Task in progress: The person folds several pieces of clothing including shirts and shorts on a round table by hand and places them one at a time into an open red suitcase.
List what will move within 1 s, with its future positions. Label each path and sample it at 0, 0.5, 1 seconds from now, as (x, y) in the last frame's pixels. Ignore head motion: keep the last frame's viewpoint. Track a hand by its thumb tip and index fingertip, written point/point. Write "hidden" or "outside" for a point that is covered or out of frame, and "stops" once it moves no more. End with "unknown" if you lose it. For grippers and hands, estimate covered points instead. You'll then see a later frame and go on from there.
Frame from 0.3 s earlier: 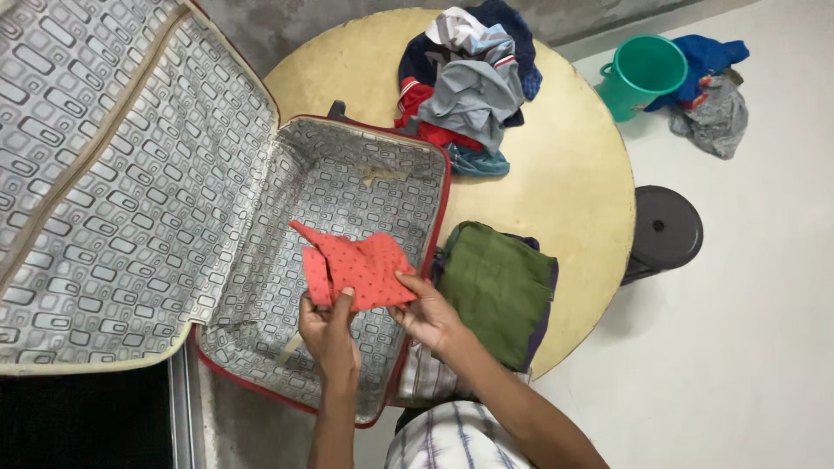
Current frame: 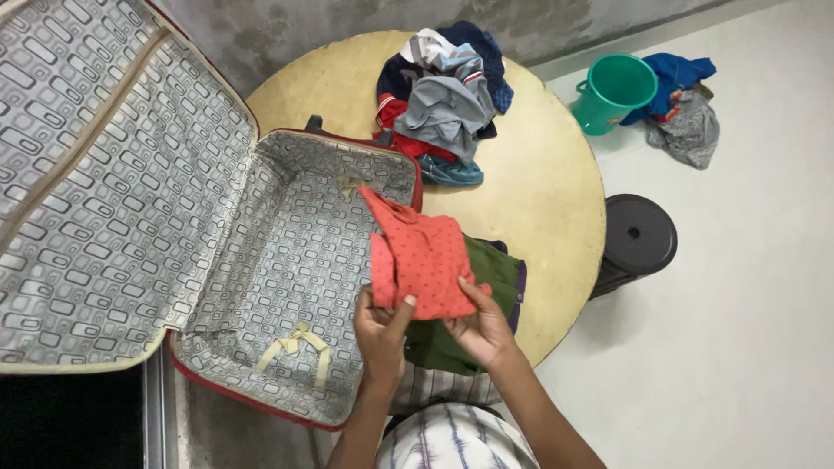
folded red dotted garment: (420, 263) (457, 291) (468, 295)
left hand: (410, 301)/(392, 287) (432, 336)/(425, 325) (446, 341)/(412, 315)
right hand: (463, 283)/(459, 276) (512, 330)/(507, 327) (516, 310)/(531, 293)

